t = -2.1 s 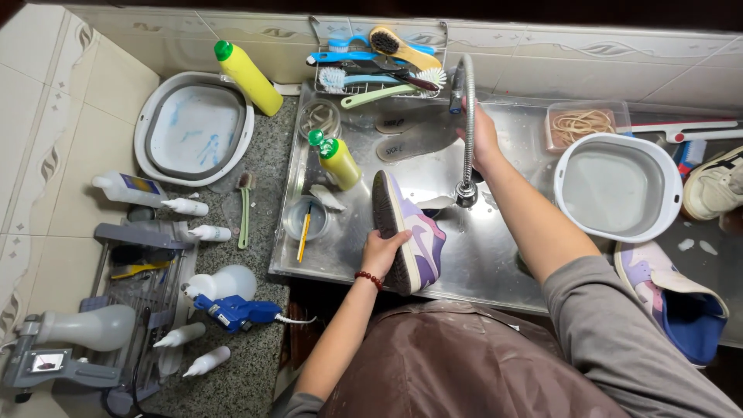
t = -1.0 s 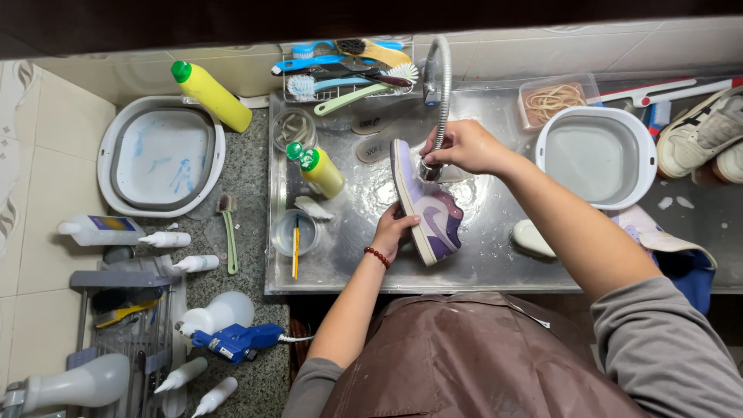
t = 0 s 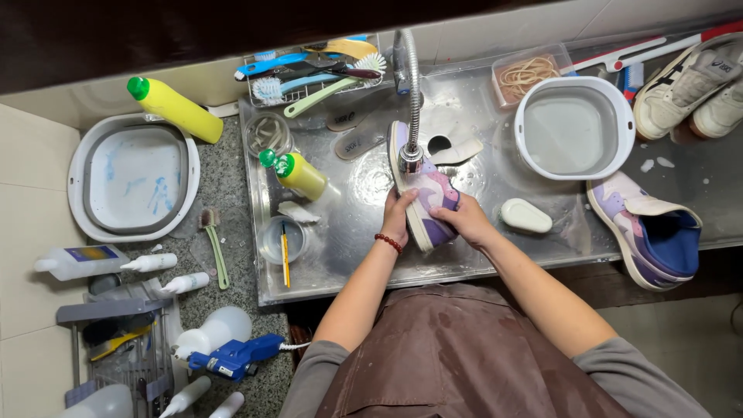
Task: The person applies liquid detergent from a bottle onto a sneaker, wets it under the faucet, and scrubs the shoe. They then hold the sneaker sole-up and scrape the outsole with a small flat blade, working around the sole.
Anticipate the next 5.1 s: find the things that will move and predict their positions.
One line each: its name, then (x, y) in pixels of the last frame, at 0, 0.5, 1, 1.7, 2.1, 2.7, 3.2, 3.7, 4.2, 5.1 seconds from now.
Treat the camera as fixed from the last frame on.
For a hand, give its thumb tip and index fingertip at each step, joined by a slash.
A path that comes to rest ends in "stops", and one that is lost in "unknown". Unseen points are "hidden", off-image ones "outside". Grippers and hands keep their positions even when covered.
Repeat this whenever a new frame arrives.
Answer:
purple and white sneaker: (423, 195) (468, 212) (448, 216) (446, 218) (412, 199) (367, 223) (393, 221) (379, 235) (378, 232) (396, 219)
left hand: (414, 191)/(410, 179) (398, 169)/(418, 165) (408, 187)/(397, 170) (419, 184)/(429, 182) (423, 221)/(396, 185) (384, 252)/(343, 206) (420, 240)/(389, 189) (410, 251)/(376, 202) (411, 251)/(368, 204) (425, 240)/(385, 186)
right hand: (434, 212)/(429, 201) (491, 207)/(488, 206) (478, 201)/(466, 210) (473, 218)/(459, 222) (424, 237)/(424, 226) (433, 143)/(432, 136) (445, 194)/(443, 183) (363, 85)/(360, 77) (359, 71)/(358, 68) (443, 203)/(436, 209)

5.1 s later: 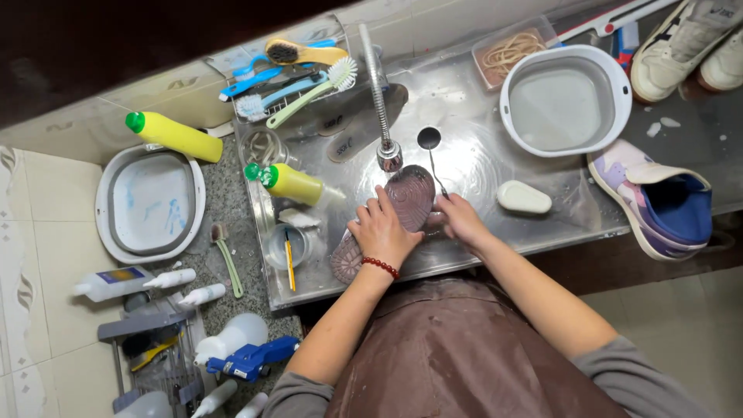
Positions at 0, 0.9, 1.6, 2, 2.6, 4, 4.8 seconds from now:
purple and white sneaker: (389, 217) (409, 227) (403, 225) (404, 226) (400, 227) stops
small flat metal blade: (438, 180) (434, 209) (423, 211) (423, 211) (417, 204) (414, 199) (416, 197)
left hand: (421, 236)/(375, 185) (419, 198)/(400, 162) (415, 196)/(399, 159) (416, 192)/(404, 164) (406, 193)/(394, 182) (401, 194)/(390, 175) (403, 197)/(393, 174)
right hand: (440, 197)/(435, 203) (445, 224)/(442, 214) (430, 226)/(429, 213) (429, 223)/(428, 214) (423, 216)/(422, 209) (420, 209)/(420, 204) (430, 195)/(428, 194)

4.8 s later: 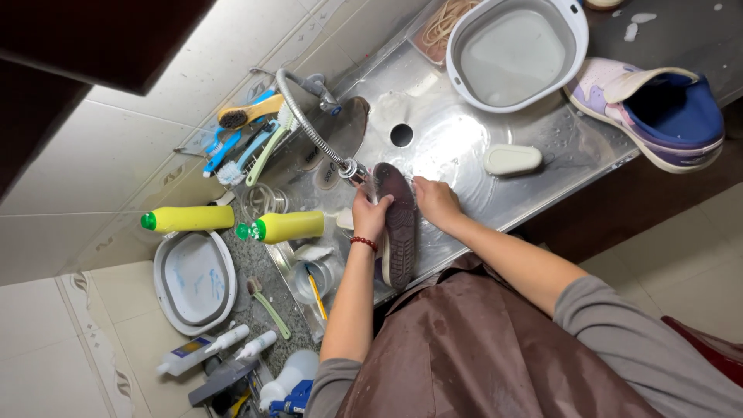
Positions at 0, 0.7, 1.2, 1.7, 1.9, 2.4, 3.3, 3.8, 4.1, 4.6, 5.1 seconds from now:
small flat metal blade: (401, 191) (401, 189) (394, 200) (399, 207) (396, 207) (390, 210) (397, 210) (397, 211) (395, 212) (377, 210) (391, 211)
left hand: (390, 195)/(374, 177) (385, 193)/(372, 176) (371, 190)/(369, 166) (369, 164)/(386, 158) (367, 162)/(381, 160) (365, 166)/(376, 160) (367, 169)/(380, 165) (362, 169)/(377, 165) (364, 171)/(379, 164) (351, 178)/(358, 177) (362, 184)/(364, 172)
right hand: (414, 184)/(413, 183) (411, 197)/(409, 190) (404, 214)/(401, 204) (411, 219)/(406, 209) (407, 220)/(403, 210) (398, 221)/(395, 213) (410, 224)/(408, 215) (409, 224)/(407, 215) (407, 227)/(405, 216) (384, 219)/(381, 219) (401, 225)/(400, 222)

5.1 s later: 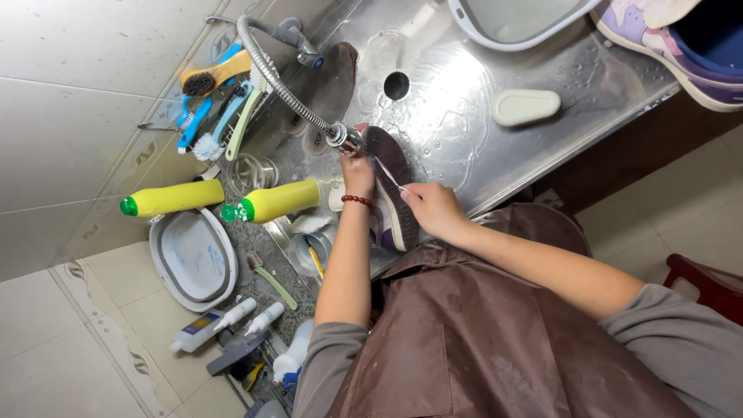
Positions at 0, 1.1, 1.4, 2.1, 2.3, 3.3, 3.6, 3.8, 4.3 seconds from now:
purple and white sneaker: (390, 190) (396, 191) (394, 190) (396, 193) (396, 193) (394, 192) (397, 195) (393, 199) (391, 213)
small flat metal blade: (392, 179) (405, 163) (402, 174) (393, 183) (391, 179) (375, 59) (320, 41) (343, 34) (426, 93)
left hand: (360, 148)/(362, 134) (358, 146)/(364, 133) (358, 145)/(363, 129) (364, 152)/(365, 132) (364, 153)/(366, 131) (374, 139)/(374, 133) (385, 151)/(377, 137) (382, 160)/(384, 142) (369, 174)/(378, 152)
right hand: (404, 193)/(403, 189) (412, 164)/(407, 166) (408, 184)/(403, 187) (403, 195)/(404, 198) (400, 191)/(400, 197) (364, 87)/(380, 92) (308, 71)/(332, 68) (340, 46)/(344, 65) (434, 115)/(425, 116)

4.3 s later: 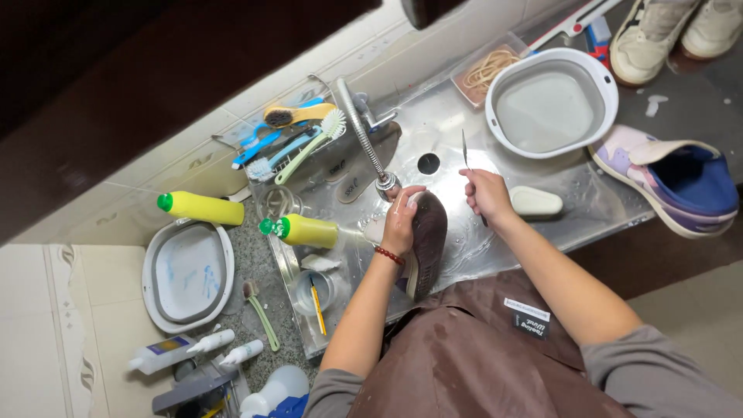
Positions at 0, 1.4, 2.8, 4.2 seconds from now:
purple and white sneaker: (423, 244) (443, 238) (440, 285) (447, 288)
small flat metal blade: (466, 156) (496, 218) (483, 235) (474, 235)
left hand: (413, 204)/(421, 190) (473, 237)/(448, 192) (443, 248)/(437, 220) (444, 242)/(432, 220)
right hand: (470, 174)/(459, 175) (512, 230)/(505, 225) (500, 240)/(494, 236) (491, 240)/(486, 237)

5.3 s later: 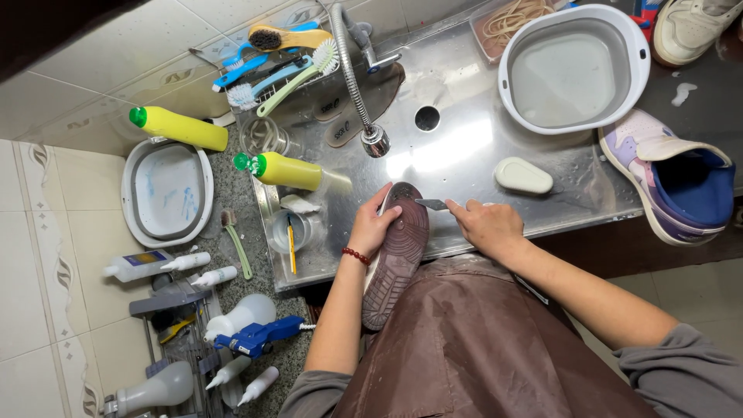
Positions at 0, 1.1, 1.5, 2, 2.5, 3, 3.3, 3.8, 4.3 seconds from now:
right hand: (458, 216)/(448, 203) (448, 216)/(437, 203) (437, 216)/(434, 211) (454, 208)/(440, 196) (455, 210)/(439, 197) (440, 212)/(435, 207) (443, 209)/(438, 202) (458, 209)/(441, 197) (436, 215)/(432, 212)

